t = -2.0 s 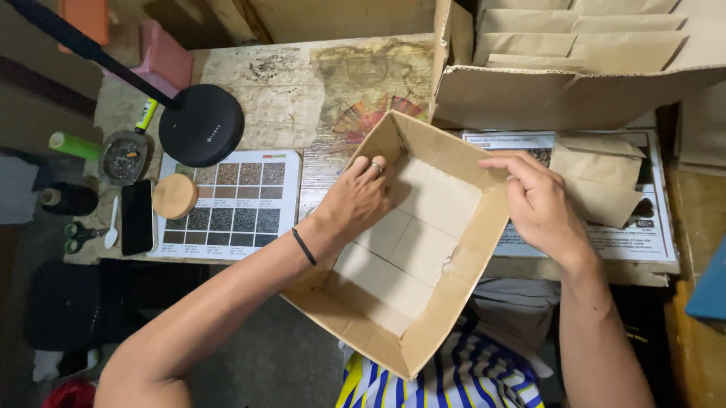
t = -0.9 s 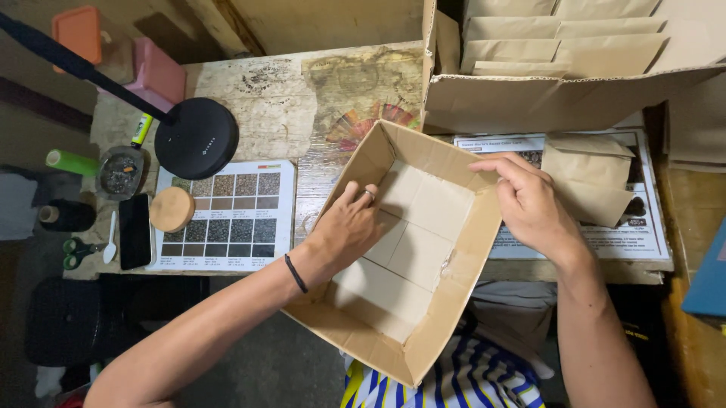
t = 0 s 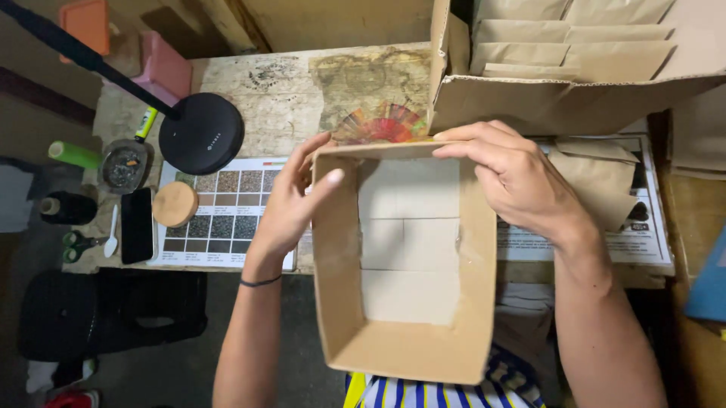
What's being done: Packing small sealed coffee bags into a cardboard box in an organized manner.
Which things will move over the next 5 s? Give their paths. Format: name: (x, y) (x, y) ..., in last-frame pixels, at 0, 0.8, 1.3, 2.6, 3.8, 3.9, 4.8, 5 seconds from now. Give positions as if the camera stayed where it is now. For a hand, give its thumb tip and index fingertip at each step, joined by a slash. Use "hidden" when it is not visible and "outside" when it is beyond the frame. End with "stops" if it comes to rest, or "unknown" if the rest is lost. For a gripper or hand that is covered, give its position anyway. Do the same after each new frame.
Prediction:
small open cardboard box: (406, 258) (423, 243) (442, 255) (422, 262) (405, 281) (406, 279) (404, 265) (402, 268)
left hand: (340, 176)/(328, 137) (300, 200)/(320, 181) (331, 214)/(345, 182) (318, 218)/(327, 196) (383, 217)/(375, 223) (384, 219)/(378, 221) (410, 216)/(409, 212) (449, 214)/(449, 212)
right hand: (481, 158)/(437, 157) (389, 261)/(376, 250) (392, 267)/(381, 251) (354, 400)/(335, 313) outside outside (485, 403)/(473, 355) (489, 360)/(478, 339)

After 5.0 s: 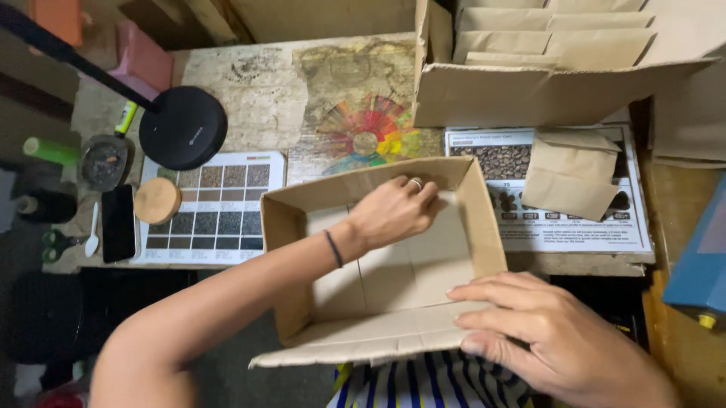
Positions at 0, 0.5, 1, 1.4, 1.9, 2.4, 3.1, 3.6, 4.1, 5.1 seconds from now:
small open cardboard box: (383, 258) (389, 256) (383, 260) (384, 266) (377, 252) (291, 208) (324, 229) (346, 230) (358, 230) (354, 238)
left hand: (431, 204)/(431, 202) (438, 191)/(445, 191) (442, 201)/(448, 202) (471, 219)/(462, 206) (325, 162)/(317, 167) (134, 200)/(144, 206) (198, 287)/(206, 271) (278, 236)/(263, 188) (364, 153)/(364, 166) (338, 116)/(318, 120)
right hand: (467, 346)/(456, 326) (484, 374)/(453, 341) (487, 245)/(495, 211) (474, 206)/(458, 181) (446, 148)/(453, 141) (463, 175)/(437, 140) (445, 202)/(423, 166) (463, 198)/(448, 166) (467, 193)/(450, 160) (457, 186)/(439, 158)

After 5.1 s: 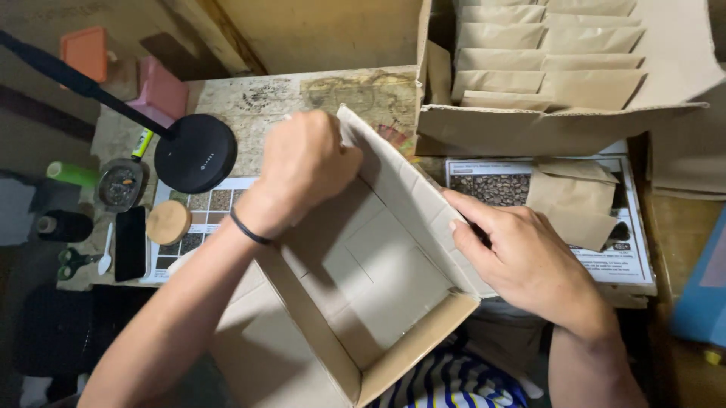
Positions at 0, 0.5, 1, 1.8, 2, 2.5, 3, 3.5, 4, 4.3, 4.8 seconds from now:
small open cardboard box: (354, 270) (348, 260) (337, 248) (348, 249) (348, 248) (352, 249) (360, 259) (350, 259) (352, 254) (341, 255) (349, 236)
left hand: (342, 151)/(323, 154) (290, 117)/(265, 91) (248, 148)/(224, 101) (426, 286)/(435, 272) (437, 280)/(452, 278) (424, 257)/(425, 253) (427, 392)/(462, 333) (412, 283)/(377, 268) (306, 194)/(315, 149) (288, 203)/(297, 156) (255, 144)/(259, 109)
right hand: (452, 224)/(436, 195) (456, 228)/(441, 202) (447, 221)/(438, 183) (456, 240)/(452, 204) (458, 234)/(453, 208) (466, 230)/(459, 204) (462, 230)/(452, 202) (457, 287)/(437, 234) (459, 304)/(438, 246) (598, 220)/(590, 204) (551, 226)/(575, 167)

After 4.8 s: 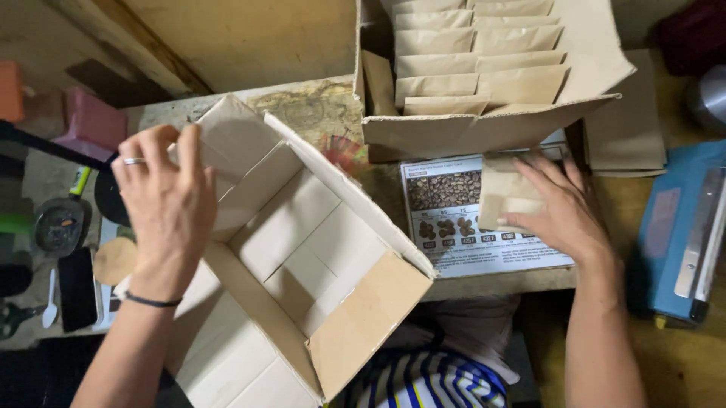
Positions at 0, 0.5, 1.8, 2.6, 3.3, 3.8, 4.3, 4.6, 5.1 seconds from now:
small open cardboard box: (304, 255) (304, 268) (300, 254) (260, 268) (296, 273) (286, 284) (301, 273) (296, 265) (284, 252)
folded brown paper bag: (516, 193) (503, 219) (497, 231) stops
sealed brown coffee bag: (378, 84) (378, 84) (368, 87) (362, 36) (287, 219) (279, 242) (288, 227) (285, 218) (275, 211)
left hand: (192, 172)/(190, 137) (281, 247)/(262, 196) (285, 238)/(265, 182) (212, 211)/(216, 179) (265, 235)/(265, 203) (274, 272)/(262, 218) (283, 259)/(281, 200) (287, 247)/(266, 230) (238, 205)/(246, 184)
right hand: (502, 220)/(517, 161) (500, 238)/(519, 196) (363, 84)/(379, 74) (377, 22)/(389, 11) (304, 187)/(313, 185) (303, 232)/(308, 222) (305, 263)/(302, 240) (329, 161)/(291, 152) (436, 97)/(431, 88)

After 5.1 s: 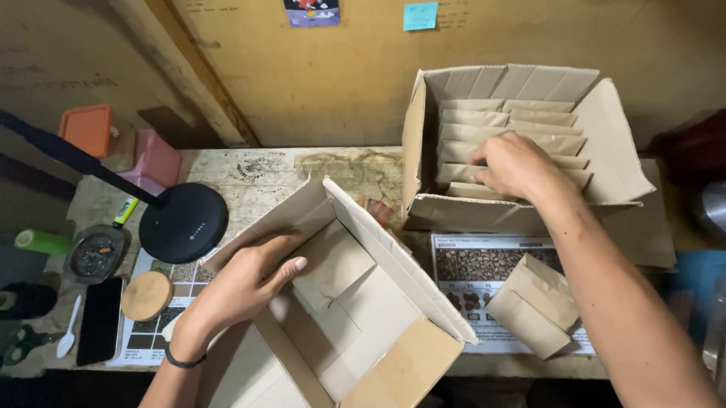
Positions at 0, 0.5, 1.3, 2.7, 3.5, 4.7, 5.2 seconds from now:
small open cardboard box: (340, 306) (340, 311) (333, 334) (340, 323) (356, 311) (344, 306) (340, 307)
sealed brown coffee bag: (471, 175) (476, 171) (306, 279) (333, 285) (331, 264) (336, 257) (336, 257)
sealed brown coffee bag: (482, 192) (482, 192) (482, 192) (482, 192) (482, 192) (479, 183) (468, 171)
left hand: (308, 258)/(311, 237) (298, 258)/(302, 238) (275, 290)/(291, 263) (304, 269)/(302, 237) (312, 283)/(314, 283) (321, 283)/(308, 277) (301, 258)/(312, 244)
right hand: (480, 177)/(474, 168) (488, 161)/(487, 163) (335, 267)/(340, 270) (331, 262)/(327, 259) (351, 283)/(330, 271) (474, 188)/(462, 170) (480, 163)/(476, 153)

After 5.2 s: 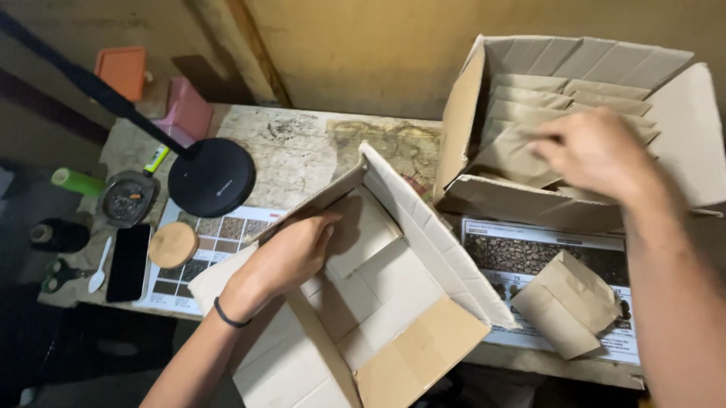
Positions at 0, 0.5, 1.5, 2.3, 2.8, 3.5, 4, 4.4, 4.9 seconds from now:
small open cardboard box: (363, 283) (354, 296) (365, 294) (367, 288) (368, 288) (368, 282) (370, 266) (360, 282) (370, 293)
sealed brown coffee bag: (520, 156) (479, 191) (350, 228) (350, 231) (356, 244) (361, 229) stops
sealed brown coffee bag: (516, 117) (516, 117) (516, 117) (516, 117) (516, 117) (516, 117) (513, 171) (560, 103) (388, 162)
left hand: (329, 229)/(340, 216) (290, 203)/(329, 213) (342, 245)/(328, 213) (349, 263)/(333, 226) (341, 266)/(326, 280) (348, 247)/(330, 246) (318, 203)/(321, 175) (299, 202)/(309, 180) (343, 256)/(377, 213)
right hand: (534, 149)/(530, 138) (494, 186)/(486, 175) (372, 201)/(371, 198) (353, 238)/(369, 214) (367, 246)/(388, 253) (557, 126)/(534, 128) (519, 175)/(518, 167) (608, 99)/(620, 100) (430, 159)/(445, 174)

